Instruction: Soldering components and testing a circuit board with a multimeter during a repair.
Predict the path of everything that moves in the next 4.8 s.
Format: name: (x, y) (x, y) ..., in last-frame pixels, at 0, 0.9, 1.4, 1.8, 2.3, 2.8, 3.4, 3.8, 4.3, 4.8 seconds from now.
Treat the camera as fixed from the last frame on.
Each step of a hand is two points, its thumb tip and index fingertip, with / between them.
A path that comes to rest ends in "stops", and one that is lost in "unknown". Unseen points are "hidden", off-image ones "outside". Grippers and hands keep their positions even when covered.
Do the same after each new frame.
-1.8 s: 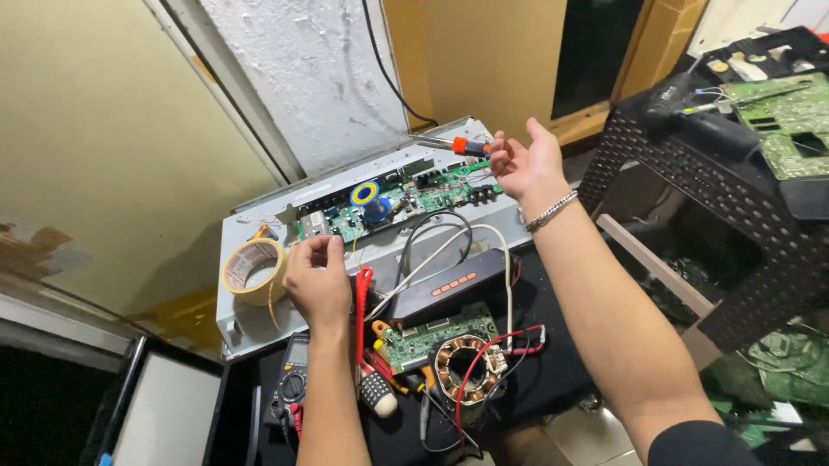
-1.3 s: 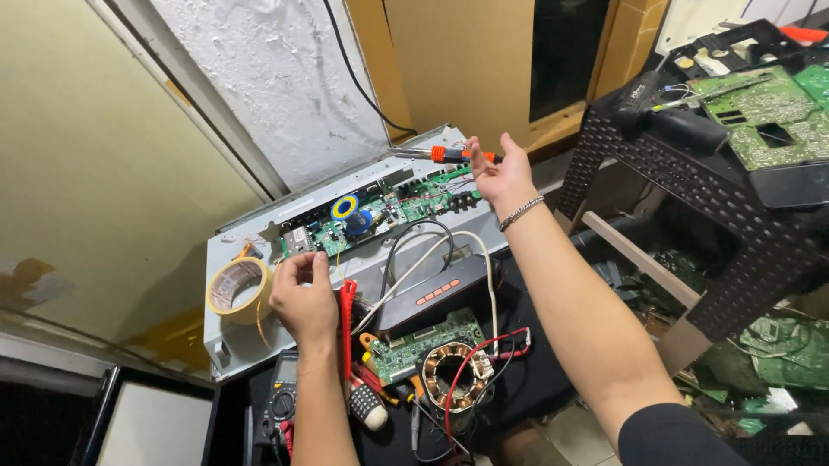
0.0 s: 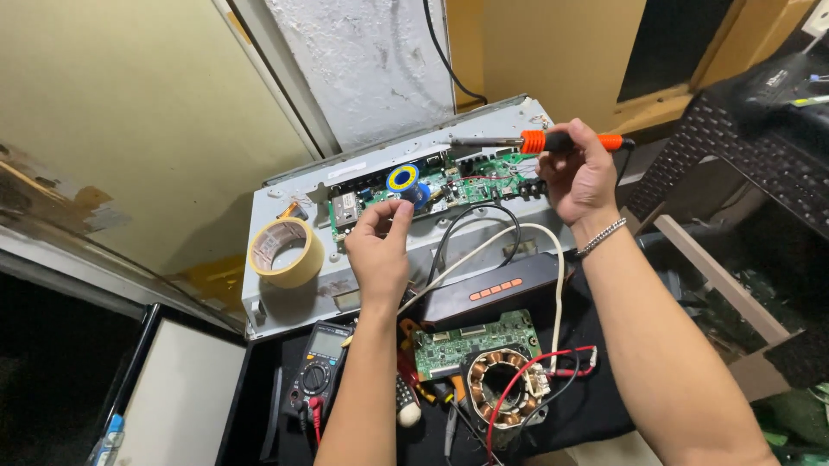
orange and black soldering iron: (547, 141) (527, 162) (524, 164) stops
right hand: (575, 122)/(550, 126) (546, 138)/(534, 149) (543, 138)/(530, 150) stops

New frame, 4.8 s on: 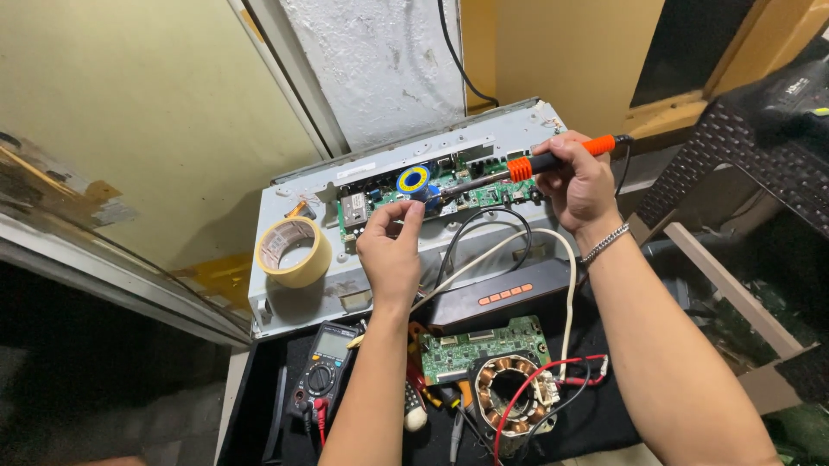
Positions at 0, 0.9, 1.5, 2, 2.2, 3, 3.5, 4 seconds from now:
orange and black soldering iron: (532, 166) (539, 160) (545, 146) (547, 141) (547, 141) (531, 142) (546, 145) (528, 155)
blue and yellow solder spool: (417, 185) (417, 185) (417, 185) (414, 184) (339, 167) (287, 176) (297, 180) (296, 185)
left hand: (419, 204)/(416, 205) (409, 202)/(405, 202) (411, 209)/(408, 208) (422, 204)/(417, 202) (352, 182)/(344, 184) (292, 178)/(287, 179) (295, 167)/(288, 172) (271, 138)/(268, 143)
right hand: (554, 138)/(539, 150) (561, 134)/(545, 147) (581, 123)/(555, 133) (585, 120)/(556, 129) (586, 122)/(560, 130) (566, 123)/(552, 134) (580, 125)/(560, 138) (560, 137)/(548, 147)

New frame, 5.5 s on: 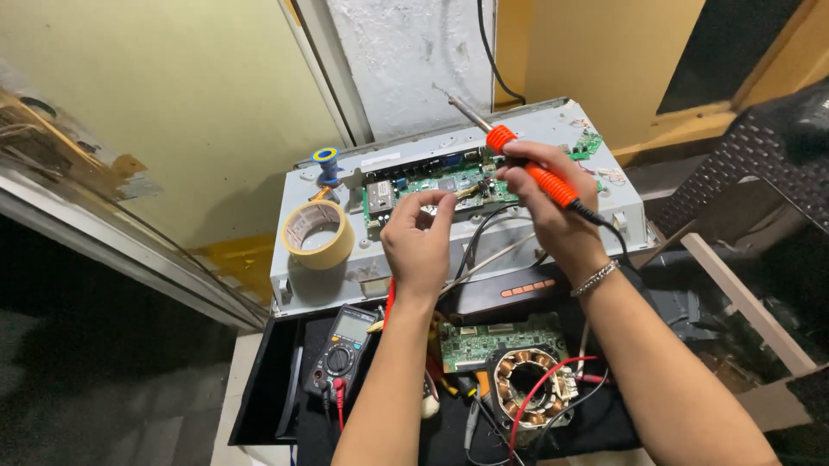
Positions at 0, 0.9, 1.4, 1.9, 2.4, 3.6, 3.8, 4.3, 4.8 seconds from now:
orange and black soldering iron: (512, 149) (547, 175) (539, 179) (537, 179) (537, 179) (538, 179) (537, 179) (540, 179) (550, 176)
left hand: (450, 197)/(448, 196) (453, 211)/(446, 212) stops
right hand: (506, 168)/(506, 147) (567, 147)/(560, 163) (555, 150)/(550, 168) (555, 151)/(549, 166) (552, 151)/(547, 166) (547, 157)/(542, 170) (543, 158)/(538, 177) (547, 157)/(546, 183) (565, 151)/(556, 170)

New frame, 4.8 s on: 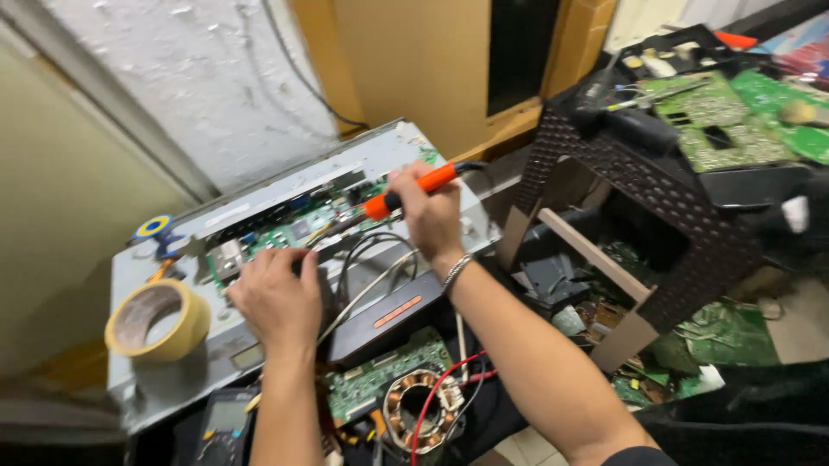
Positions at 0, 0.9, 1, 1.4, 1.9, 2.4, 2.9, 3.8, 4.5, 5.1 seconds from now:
orange and black soldering iron: (387, 202) (434, 159) (429, 162) (423, 163) (424, 160) (372, 161) (396, 152) (424, 143) (425, 148) (417, 158)
left hand: (315, 257)/(306, 259) (307, 255)/(302, 257) (305, 252)/(299, 255) (259, 245)/(258, 251) (231, 263)/(238, 257) (326, 264)/(332, 266) (322, 264)/(329, 267) (262, 258)/(269, 257) stops
right hand: (394, 176)/(391, 195) (462, 139)/(441, 149) (457, 140)/(436, 151) (453, 140)/(435, 153) (452, 141)/(434, 153) (369, 183)/(369, 156) (386, 168)/(393, 142) (468, 135)/(441, 145) (463, 134)/(464, 149) (442, 170)/(456, 184)

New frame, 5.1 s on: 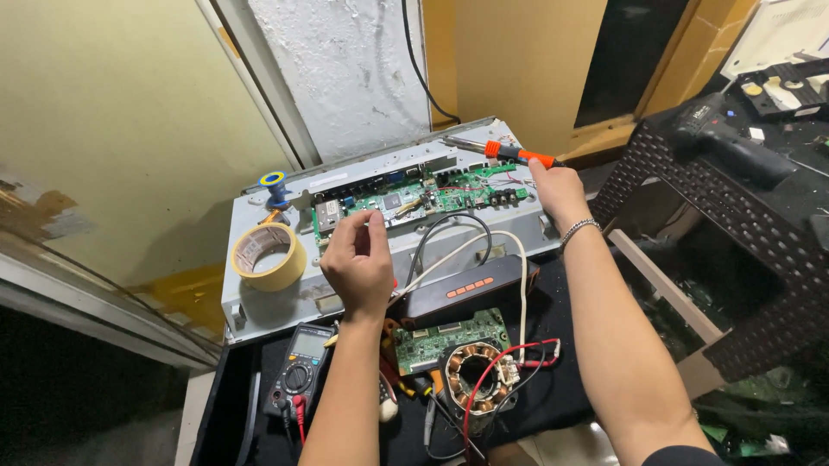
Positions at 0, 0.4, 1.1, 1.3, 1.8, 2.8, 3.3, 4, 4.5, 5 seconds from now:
orange and black soldering iron: (503, 151) (502, 153) (483, 156) stops
red utility knife: (357, 298) (357, 298) (357, 298) (357, 298) (357, 298) (357, 298) (359, 316) (397, 222) (419, 196) (457, 153)
left hand: (370, 213)/(376, 214) (372, 211)/(377, 214) (375, 210)/(379, 211) (373, 209)/(377, 210) (408, 219)/(405, 209) (357, 209)/(360, 208) (334, 210)/(337, 209) (318, 208)/(322, 206) (361, 220)/(367, 223) (354, 217)/(358, 217)
right hand: (525, 166)/(535, 183) (536, 157)/(541, 185) (430, 188)/(423, 187) (445, 174)/(438, 178) (414, 212)/(411, 214) (428, 205)/(427, 202) (378, 313)/(377, 285) (443, 197)/(443, 180) (453, 181)/(456, 154) (501, 143)/(511, 136)

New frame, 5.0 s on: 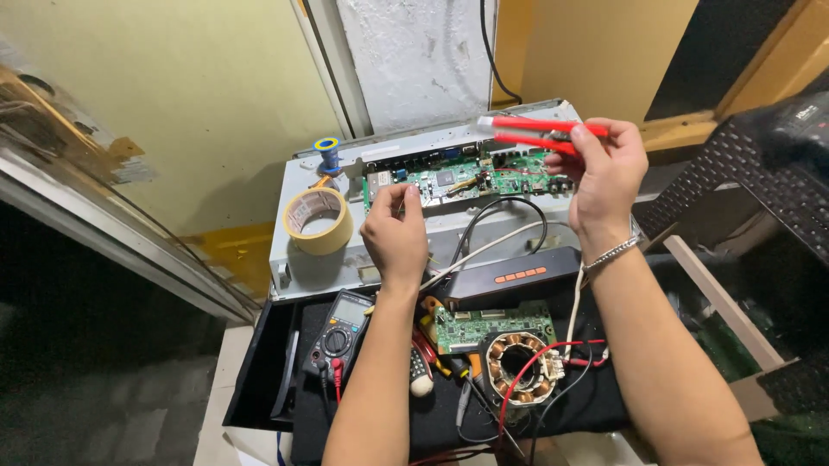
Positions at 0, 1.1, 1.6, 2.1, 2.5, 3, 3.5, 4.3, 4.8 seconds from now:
red utility knife: (541, 133) (439, 199) (432, 205) (430, 202) (427, 206) (428, 204) (427, 203) (429, 202) (434, 198)
left hand: (409, 193)/(414, 193) (377, 205)/(379, 213) stops
right hand: (578, 129)/(590, 123) (449, 218)/(440, 187) (441, 223)/(429, 195) (443, 219)/(429, 190) (442, 222)/(428, 198) (442, 222)/(427, 196) (444, 220)/(427, 195) (445, 220)/(428, 194) (446, 217)/(433, 189)

